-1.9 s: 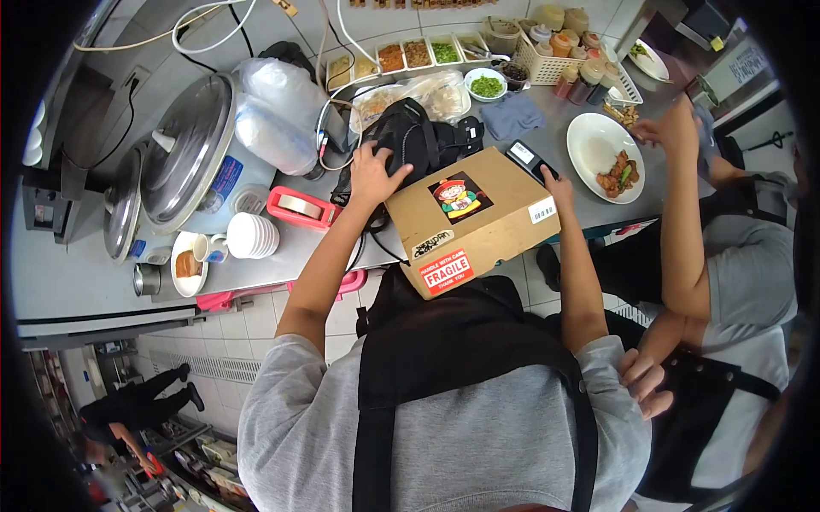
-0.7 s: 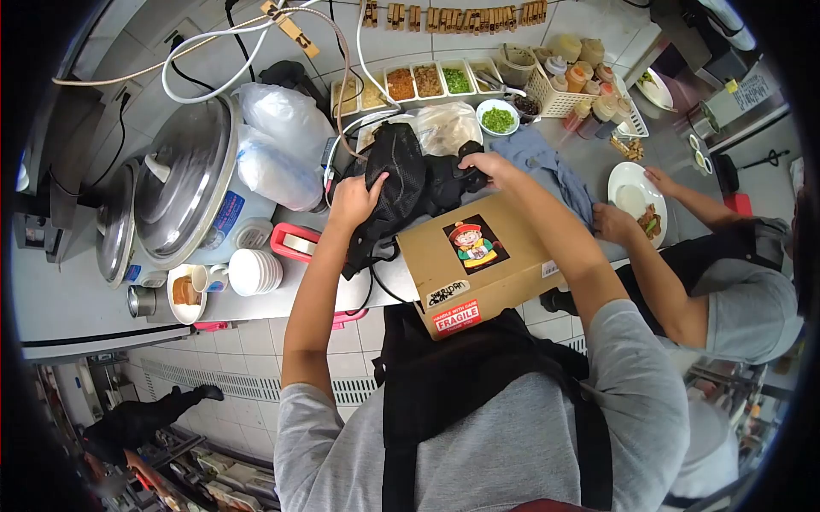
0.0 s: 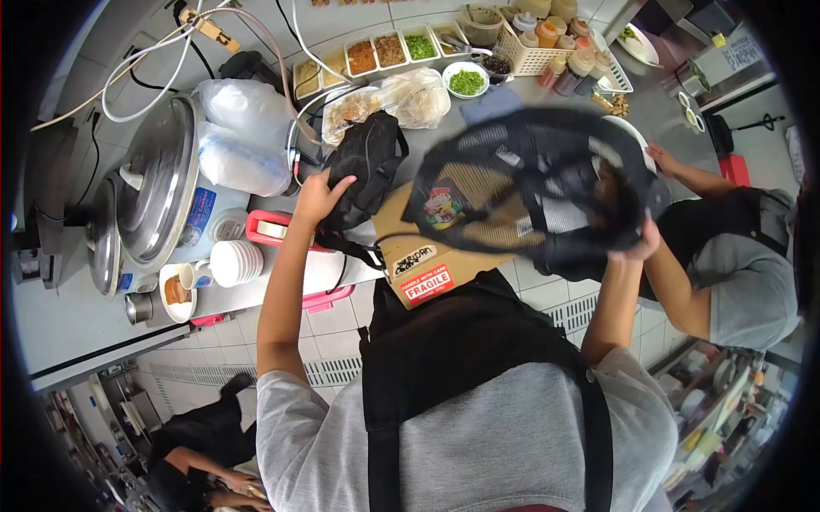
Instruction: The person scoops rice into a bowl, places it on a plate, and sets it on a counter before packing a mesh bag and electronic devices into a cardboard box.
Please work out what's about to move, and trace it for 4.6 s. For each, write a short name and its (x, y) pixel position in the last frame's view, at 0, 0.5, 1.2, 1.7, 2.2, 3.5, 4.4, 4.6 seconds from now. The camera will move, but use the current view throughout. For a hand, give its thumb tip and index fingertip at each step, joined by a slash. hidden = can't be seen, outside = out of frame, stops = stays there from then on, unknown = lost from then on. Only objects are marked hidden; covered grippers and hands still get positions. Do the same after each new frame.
cardboard box with fragile sticker: (448, 237) (462, 222) (429, 208) (429, 208) (429, 208) (429, 208) (387, 232) (406, 239)
black mesh cap with attached device: (536, 182) (493, 326) (440, 252) (445, 245) (454, 219) (436, 222) (434, 233) (441, 243)
black mesh bag with straps and cable: (364, 169) (348, 238) stops
left hand: (354, 181)/(337, 180) (408, 281)/(408, 238) (430, 208)/(442, 195) (401, 223)/(408, 200) (411, 212)/(382, 193) (387, 221)/(379, 222) (394, 263)/(378, 261) (400, 266)/(400, 248)
right hand: (648, 218)/(619, 184) (578, 300)/(570, 294) (515, 220)/(501, 230) (517, 215)/(499, 217) (515, 183)/(500, 186) (444, 178)/(436, 173) (416, 189)/(410, 192) (411, 191)/(400, 181)

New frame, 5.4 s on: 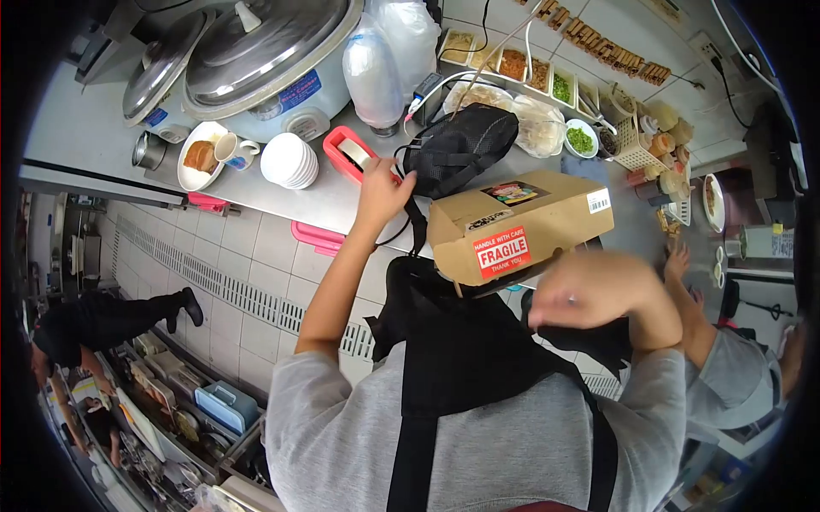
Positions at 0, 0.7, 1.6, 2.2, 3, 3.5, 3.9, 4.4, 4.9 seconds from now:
cardboard box with fragile sticker: (515, 230) (515, 230) (530, 242) (475, 227) (506, 227) (509, 204) (506, 176) stops
black mesh bag with straps and cable: (459, 148) (462, 143) (659, 330) (611, 334) (581, 265) (564, 261) (550, 235) (537, 237) (537, 242)
left hand: (411, 174)/(395, 167) (466, 155)/(457, 137) (468, 304)/(511, 242) (476, 233)/(474, 188) (418, 244)/(424, 250) (444, 226)/(441, 198) (425, 163)/(423, 154) (377, 202)/(369, 183) (523, 219)/(530, 208)
right hand: (536, 314)/(540, 311) (466, 132)/(453, 142) (662, 316)/(653, 296) (575, 288)/(553, 271) (582, 237)/(575, 233) (568, 247)/(556, 226) (543, 227)/(534, 215) (536, 215)/(574, 207) (548, 209)/(556, 202)

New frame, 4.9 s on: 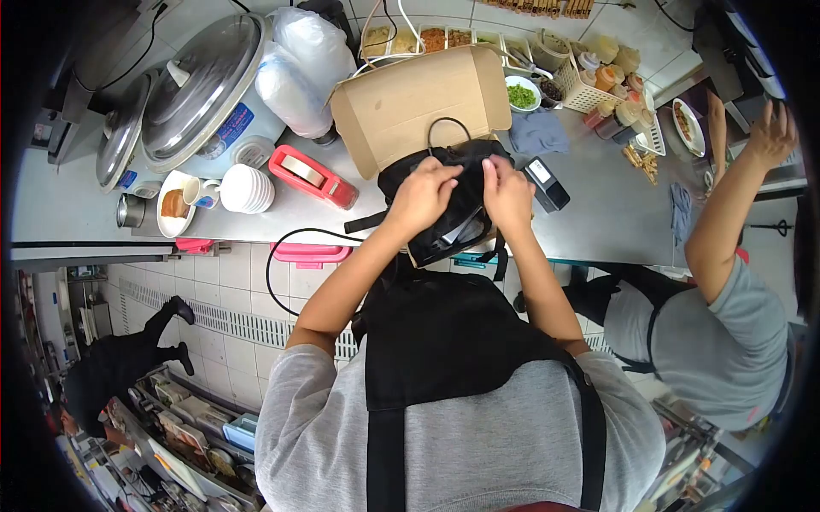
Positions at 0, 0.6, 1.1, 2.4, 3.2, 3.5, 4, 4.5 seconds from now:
left hand: (453, 183)/(458, 170) (353, 320)/(312, 271) (410, 218)/(413, 201) (508, 165)/(488, 150) (439, 249)/(412, 169) (456, 245)/(470, 208) (446, 238)/(459, 210) unknown
right hand: (480, 167)/(492, 159) (515, 176)/(517, 152) (513, 171)/(517, 152) (496, 180)/(508, 173) (517, 208)/(534, 205) (494, 242)/(517, 226) (476, 192)/(484, 181) (491, 225)/(507, 217)

